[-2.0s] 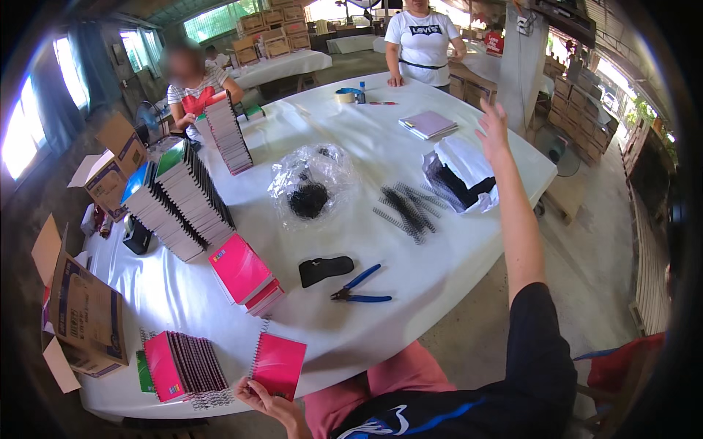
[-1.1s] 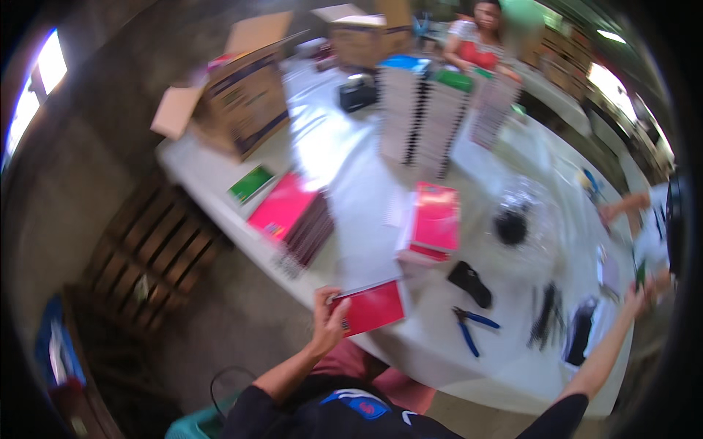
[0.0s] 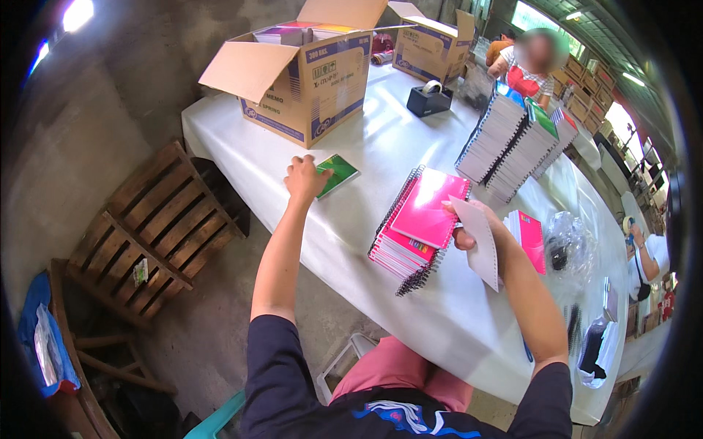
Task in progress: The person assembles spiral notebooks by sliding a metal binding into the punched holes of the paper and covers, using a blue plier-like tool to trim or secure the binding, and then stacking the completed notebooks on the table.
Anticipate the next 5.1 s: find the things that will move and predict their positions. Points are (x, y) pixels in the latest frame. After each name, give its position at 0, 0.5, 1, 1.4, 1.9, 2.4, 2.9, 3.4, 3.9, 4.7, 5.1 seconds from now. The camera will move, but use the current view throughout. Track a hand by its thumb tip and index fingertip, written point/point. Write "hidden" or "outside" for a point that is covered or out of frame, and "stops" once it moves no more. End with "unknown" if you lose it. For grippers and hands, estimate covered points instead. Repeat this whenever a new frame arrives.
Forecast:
loose green cover: (334, 175) (321, 146) (357, 149) stops
green-covered notebook: (478, 239) (516, 240) (534, 263) (489, 265) (522, 313) (519, 321) (482, 305) (479, 310) (480, 309) (479, 316) (483, 319)
block of white punched paper: hidden (333, 177) (339, 178) (331, 189) (499, 299) (525, 320) (491, 306) hidden hidden hidden hidden
black spiral binding coil: hidden hidden hidden hidden hidden hidden hidden hidden (569, 337) (521, 335) (518, 345)
left hand: (331, 172)/(311, 161) (314, 141)/(303, 142) (347, 186)/(318, 164) (338, 192)/(312, 163) (470, 306)/(464, 275) (504, 320)/(519, 308) (489, 331)/(491, 316) (499, 327)/(494, 311) (499, 327)/(492, 308) (499, 332)/(491, 318) (496, 337)/(493, 316)
right hand: (446, 196)/(446, 209) (498, 194)/(485, 209) (526, 237)/(518, 223) (505, 241)/(503, 208) (549, 308)/(551, 294) (514, 325)/(544, 310) (566, 329)/(578, 320) (577, 322)/(588, 304) (571, 309)/(576, 295) (512, 335)/(517, 325) (513, 341)/(514, 327)

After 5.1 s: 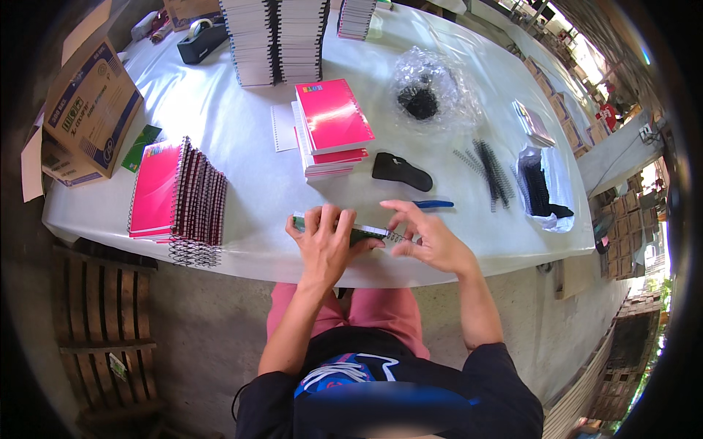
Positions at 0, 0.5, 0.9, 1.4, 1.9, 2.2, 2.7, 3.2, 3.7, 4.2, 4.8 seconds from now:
green-covered notebook: (341, 229) (342, 236) (342, 247) (343, 234) (346, 236) (344, 237) (352, 236) (344, 232) (347, 233) (347, 228) (347, 238)
black spiral binding coil: (404, 239) (409, 249) (409, 269) (415, 258) (419, 230) (403, 270) (411, 264) (393, 228) (413, 230) (416, 236) (413, 261)
black rubber pad: (402, 171) (397, 164) (420, 248) (384, 232) (376, 234) (456, 236) (418, 250) (363, 192) stops
left hand: (376, 239)/(349, 220) (378, 251)/(345, 229) (375, 256)/(343, 238) (375, 252)/(342, 229) (370, 245)/(345, 227) (370, 252)/(349, 230) (371, 254)/(354, 230) (366, 237)/(338, 228) (366, 237)/(342, 226) (364, 236)/(343, 222) (365, 255)/(340, 227)
right hand: (395, 238)/(385, 220) (417, 177)/(408, 167) (404, 248)/(396, 241) (396, 228)/(385, 222) (377, 262)/(385, 246) (441, 243)/(439, 221) (403, 244)/(395, 233) (390, 228)/(390, 204) (380, 237)/(383, 225) (371, 244)/(376, 228) (387, 198)/(369, 186)

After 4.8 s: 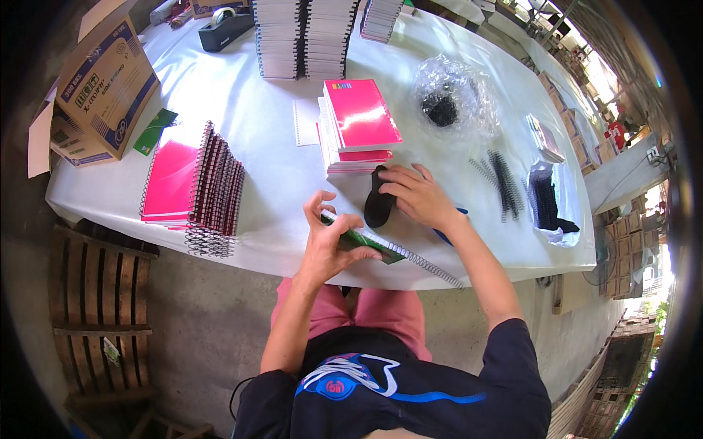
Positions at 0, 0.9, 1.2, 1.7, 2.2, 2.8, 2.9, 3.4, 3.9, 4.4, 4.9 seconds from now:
green-covered notebook: (362, 238) (364, 240) (361, 239) (370, 241) (374, 242) (382, 214) (381, 212) (381, 208) (416, 248) (393, 237) (385, 219)
black spiral binding coil: (426, 264) (412, 261) (403, 257) (392, 248) (390, 242) (394, 212) (392, 212) (397, 211) (416, 236) (376, 225) (369, 209)
black rubber pad: (380, 198) (421, 239) (384, 223) (377, 214) (430, 156) stops
blue-handled pliers: (450, 223) (450, 223) (450, 223) (450, 223) (450, 223) (418, 256) (419, 257) (403, 286) (469, 271) (433, 241) (402, 251)
left hand: (379, 256)/(357, 227) (380, 259)/(353, 223) (383, 258)/(338, 210) (384, 252)/(341, 205) (360, 229)/(350, 221) (375, 237)/(370, 217) (374, 237)/(370, 218) (376, 238)/(377, 228) (395, 218)/(374, 189) (385, 257)/(370, 220) (366, 242)/(354, 219)
right hand: (402, 201)/(386, 188) (405, 235)/(400, 221) (392, 227)/(380, 223) (379, 212)/(371, 202) (449, 190)/(460, 163) (400, 279)/(406, 244) (400, 279)/(404, 245) (406, 294)/(383, 276) (406, 305)/(446, 246) (417, 257)/(426, 226) (411, 266)/(406, 233)

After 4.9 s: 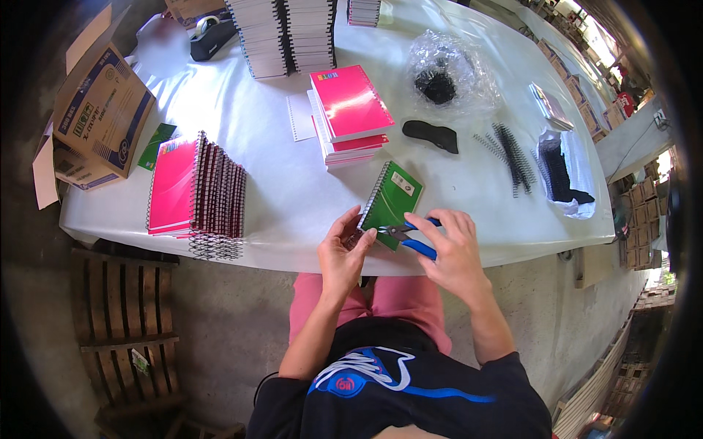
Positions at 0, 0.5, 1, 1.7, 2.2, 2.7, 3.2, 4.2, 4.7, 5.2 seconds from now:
green-covered notebook: (391, 204) (394, 202) (398, 202) (402, 202) (389, 212) (369, 100) outside outside stops
black spiral binding coil: (373, 195) (378, 192) (381, 193) (392, 192) (382, 188) (368, 90) outside hidden hidden hidden
blue-handled pliers: (409, 236) (392, 231) (395, 232) (404, 255) (468, 198) (467, 193) (465, 187) stops
left hand: (373, 230)/(359, 207) (368, 232)/(360, 212) (367, 230)/(358, 210) (372, 238)/(366, 219) (341, 227)/(328, 201) (313, 123)/(293, 85) (266, 157)/(241, 124) (273, 212)/(245, 155) (374, 219)/(371, 175) (368, 148)/(345, 112)
right hand: (421, 251)/(413, 217) (404, 246)/(392, 213) (404, 247)/(401, 220) (398, 260)/(390, 263) (456, 210)/(467, 186) (408, 146)/(429, 41) outside outside (468, 93)/(465, 81) (371, 115)/(378, 112)

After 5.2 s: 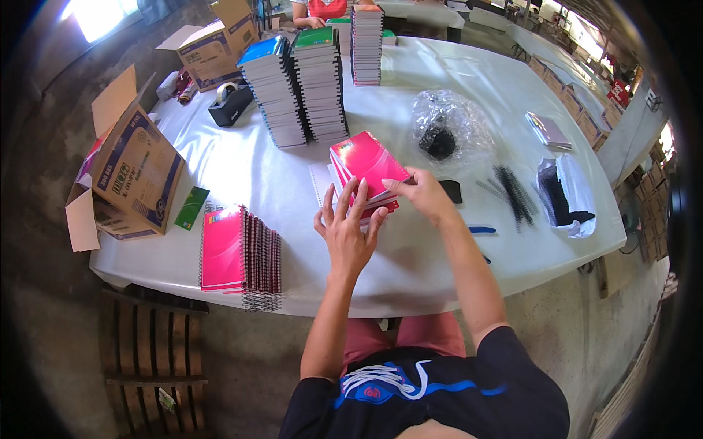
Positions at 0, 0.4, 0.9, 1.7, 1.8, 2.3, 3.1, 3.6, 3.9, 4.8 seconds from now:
black rubber pad: (450, 191) (450, 191) (450, 191) (450, 191) (450, 191) (450, 191) (438, 186) (439, 273) (451, 275) (419, 281)
pink spiral notebook: (369, 165) (396, 178) (397, 264) (388, 268) (386, 267) (387, 269) (396, 275) (398, 277) (401, 278) (385, 266)
black spiral binding coil: hidden hidden hidden (454, 260) (449, 260) (443, 270) (452, 285) (455, 299) (458, 284) (449, 287)
left hand: (382, 211)/(361, 182) (402, 229)/(370, 194) (426, 267)/(402, 260) (415, 273)/(395, 264) (415, 273)/(396, 264) (417, 274)/(397, 263) (420, 283)/(390, 264) (422, 285)/(390, 267) (420, 286)/(395, 266) (415, 281)/(373, 251)
right hand: (383, 182)/(388, 176) (432, 201)/(432, 181) (502, 198)/(511, 174) (442, 270)/(431, 253) (433, 264)/(424, 252) (435, 281)/(425, 268) (459, 195)/(451, 183) (432, 261)/(433, 259) (436, 267)/(434, 261) (413, 259)/(401, 254)

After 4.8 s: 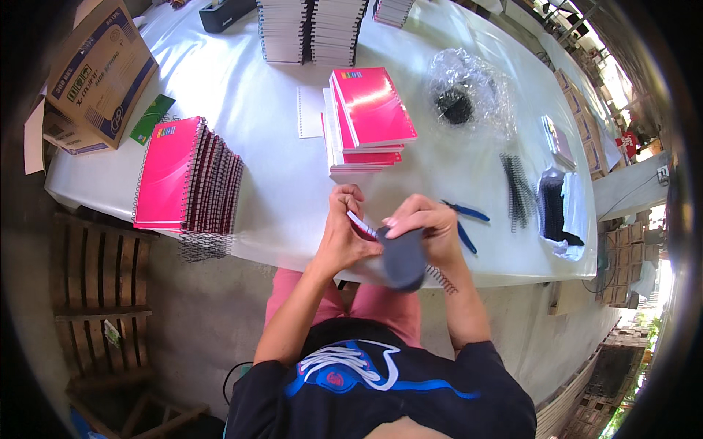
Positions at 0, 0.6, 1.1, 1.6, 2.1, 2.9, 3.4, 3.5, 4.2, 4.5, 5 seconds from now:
black rubber pad: (402, 257) (405, 208) (460, 173) stops
blue-handled pliers: (462, 219) (462, 219) (458, 226) (415, 269) (397, 297) (448, 240) stops
pink spiral notebook: (368, 230) (389, 243) (386, 224) (388, 212) (386, 214) (161, 189) (175, 177) (183, 171) (164, 175) stops
black spiral binding coil: (433, 271) (405, 244) (411, 218) (410, 218) (415, 222) (87, 219) (128, 166) (134, 155) (108, 178) hidden hidden
pink unbound notebook: (372, 106) (372, 106) (372, 106) (372, 106) (372, 106) (372, 106) (372, 106) (372, 106) (380, 108) (368, 158) (360, 230)
left hand: (395, 253)/(353, 207) (393, 244)/(358, 211) (381, 237)/(372, 222) (381, 242)/(372, 230) (386, 250)/(381, 244) (141, 255)/(106, 236) (129, 203)/(139, 180) (136, 202)/(149, 174) (315, 289)/(294, 268) (388, 238)/(378, 200) (400, 248)/(379, 227)
right hand: (399, 227)/(388, 219) (417, 203)/(408, 192) (457, 235)/(468, 213) (396, 287)/(402, 253) (407, 299)/(387, 280) (218, 155)/(209, 93) (201, 110)/(196, 109) (207, 111)/(201, 107) (396, 129)/(419, 110) (411, 180)/(415, 158) (512, 188)/(523, 175)

